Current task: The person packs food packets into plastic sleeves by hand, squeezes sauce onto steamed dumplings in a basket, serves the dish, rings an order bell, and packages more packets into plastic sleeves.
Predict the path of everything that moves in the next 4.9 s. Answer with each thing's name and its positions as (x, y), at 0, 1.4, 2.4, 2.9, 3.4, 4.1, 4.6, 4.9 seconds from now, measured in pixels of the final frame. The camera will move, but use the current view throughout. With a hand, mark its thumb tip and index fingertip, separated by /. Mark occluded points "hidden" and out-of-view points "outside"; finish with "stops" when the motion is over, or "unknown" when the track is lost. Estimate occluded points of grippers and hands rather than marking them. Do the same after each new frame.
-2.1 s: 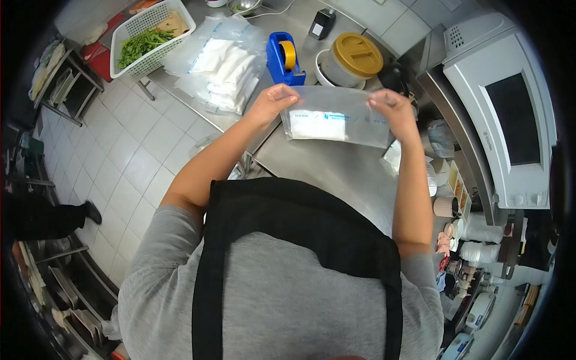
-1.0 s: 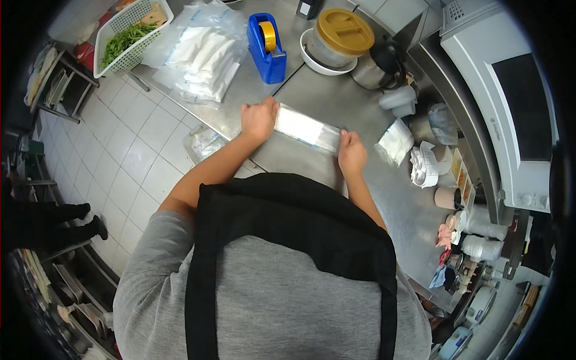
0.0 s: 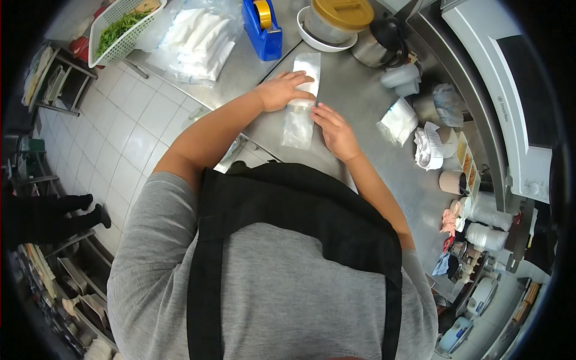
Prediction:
clear plastic sleeve with white packet: (302, 99) (309, 86) (309, 80) (291, 84) (280, 88) (268, 88) (259, 82) (251, 80)
left hand: (289, 94)/(313, 97) (290, 119)/(293, 108) (296, 80)/(293, 71) (293, 95)/(293, 79) (274, 103)/(270, 80) (271, 89)/(267, 77) (250, 66)/(262, 67) (248, 65)/(254, 64)
right hand: (324, 125)/(312, 116) (313, 113)/(315, 108) (308, 92)/(319, 94) (295, 89)/(314, 75) (293, 65)/(302, 66) (276, 93)/(290, 78) (270, 92)/(274, 86) (274, 99)/(276, 93)

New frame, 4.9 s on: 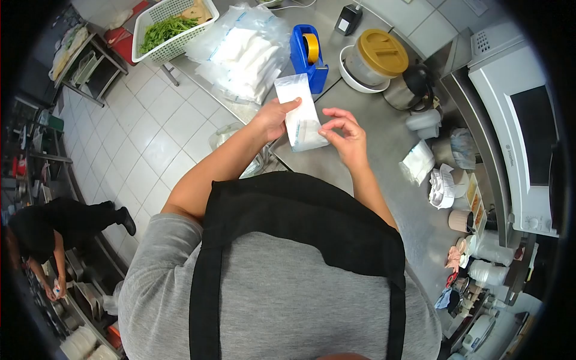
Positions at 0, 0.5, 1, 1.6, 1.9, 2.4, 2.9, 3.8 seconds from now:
clear plastic sleeve with white packet: (301, 112) (319, 120) (317, 117) (283, 71) (275, 67) (280, 69) (279, 76) (350, 121)
strip of clear tape: hidden hidden hidden hidden hidden (324, 77) (321, 92) (360, 123)
left hand: (300, 98)/(303, 96) (321, 107)/(319, 106) (314, 120)/(312, 93) (286, 97)/(294, 71) (280, 92)/(286, 65) (283, 92)/(288, 61) (282, 94)/(288, 61) (333, 119)/(339, 86)
right hand: (320, 133)/(323, 128) (323, 124)/(326, 122) (323, 115)/(323, 115) (323, 64)/(328, 68) (318, 57)/(319, 66) (324, 84)/(323, 87) (328, 95)/(331, 100) (366, 136)/(373, 132)

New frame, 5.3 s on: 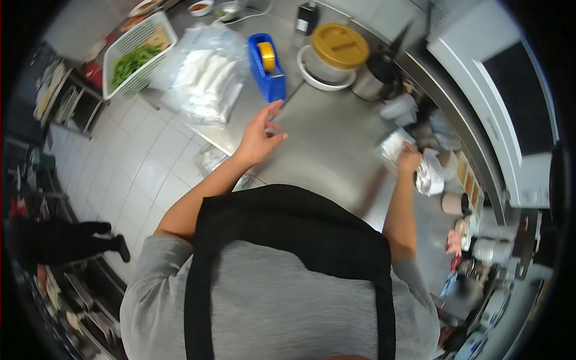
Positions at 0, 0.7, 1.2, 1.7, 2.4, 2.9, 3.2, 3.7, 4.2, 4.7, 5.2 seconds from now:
clear plastic sleeve with white packet: hidden (191, 67) (281, 152) (299, 136) (304, 137) (306, 129) (306, 131) (313, 136) (298, 133) (296, 132) (299, 124)
left hand: (282, 136)/(278, 103) (167, 64)/(161, 65) (280, 127)/(276, 124) (275, 104)/(273, 105) (269, 148)/(271, 144) (272, 113)/(268, 116) (272, 114)/(268, 112) (290, 130)/(305, 120) (305, 137)/(312, 126) (272, 157)/(285, 156) (284, 145)/(284, 143)
right hand: (405, 147)/(404, 143) (342, 143)/(344, 136) (318, 140)/(311, 118) (338, 129)/(338, 123) (340, 162)/(340, 161) (346, 133)/(348, 138) (346, 132)/(350, 137) (350, 148)/(352, 146) (321, 156)/(316, 148) (314, 160)/(306, 151) (309, 162)/(307, 147)

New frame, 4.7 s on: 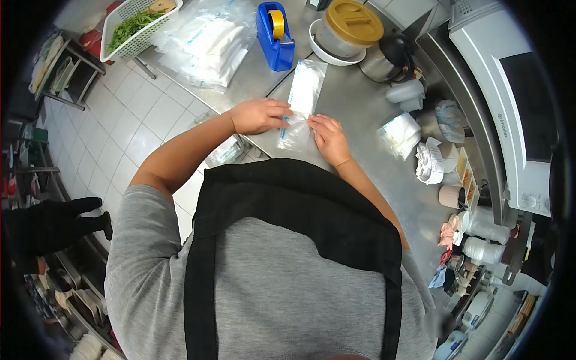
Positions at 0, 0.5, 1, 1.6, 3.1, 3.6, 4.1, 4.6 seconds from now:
clear plastic sleeve with white packet: (301, 102) (304, 93) (304, 92) (307, 88) (272, 94) (215, 74) (211, 67) (213, 62)
strip of clear tape: hidden hidden hidden hidden hidden hidden (290, 49) (282, 71)
left hand: (274, 125)/(287, 124) (288, 113)/(287, 111) (284, 132)/(292, 114) (294, 95)/(287, 99) (271, 101)/(267, 63) (223, 84)/(224, 57) (218, 76)/(215, 49) (219, 71)/(214, 43)
right hand: (317, 132)/(310, 122) (312, 134)/(312, 117) (311, 124)/(308, 117) (309, 104)/(314, 116) (285, 93)/(286, 92) (278, 32)/(284, 44) (291, 51)/(291, 56) (289, 72)/(290, 79)

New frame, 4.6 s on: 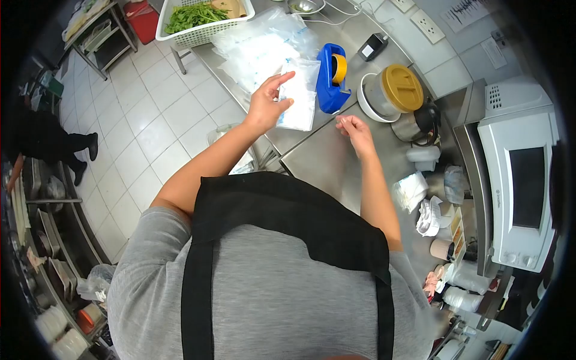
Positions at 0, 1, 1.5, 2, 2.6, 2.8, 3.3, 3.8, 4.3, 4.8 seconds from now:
clear plastic sleeve with white packet: (299, 96) (386, 140) (390, 149) (390, 165) (416, 186) stops
clear plastic sleeve with white packet: hidden hidden hidden hidden hidden hidden (273, 56) (298, 47) (341, 143) (358, 154)
strip of clear tape: (336, 117) (384, 148) (371, 149) hidden hidden hidden hidden hidden hidden hidden
left hand: (290, 102)/(294, 74) (359, 138)/(375, 114) (364, 143)/(379, 120) (365, 172)/(372, 139) (354, 179)/(363, 146) (336, 143)/(346, 125) (255, 43)/(244, 36) (291, 36)/(290, 33) (338, 119)/(339, 114) (322, 145)/(321, 144)
right hand: (342, 120)/(340, 126) (401, 144)/(403, 148) (378, 154)/(377, 151) (392, 172)/(397, 167) (409, 185)/(415, 179) (407, 184)/(415, 177) (374, 178)/(378, 168) (373, 172)/(381, 162) (385, 129)/(384, 112) (382, 187)/(384, 190)

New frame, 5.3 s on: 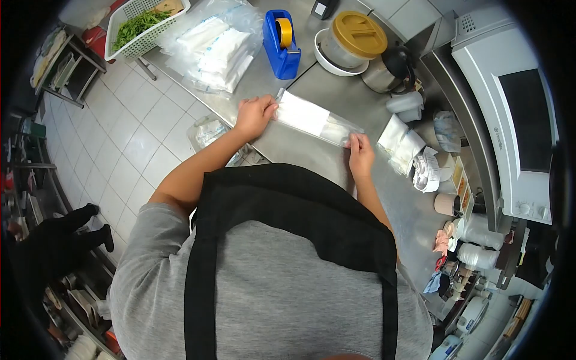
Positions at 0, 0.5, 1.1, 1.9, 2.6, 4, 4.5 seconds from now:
left hand: (276, 109)/(274, 109) (283, 93)/(282, 89) (313, 111)/(319, 105) (289, 157)/(302, 151) (291, 156)/(303, 144) (298, 133)/(306, 118) (295, 127)/(294, 113)
right hand: (352, 137)/(351, 138) (350, 129)/(354, 133) (334, 176)/(336, 169) (323, 153)/(315, 145) (319, 151)/(313, 144) (315, 134)/(321, 136) (315, 128)/(319, 132)

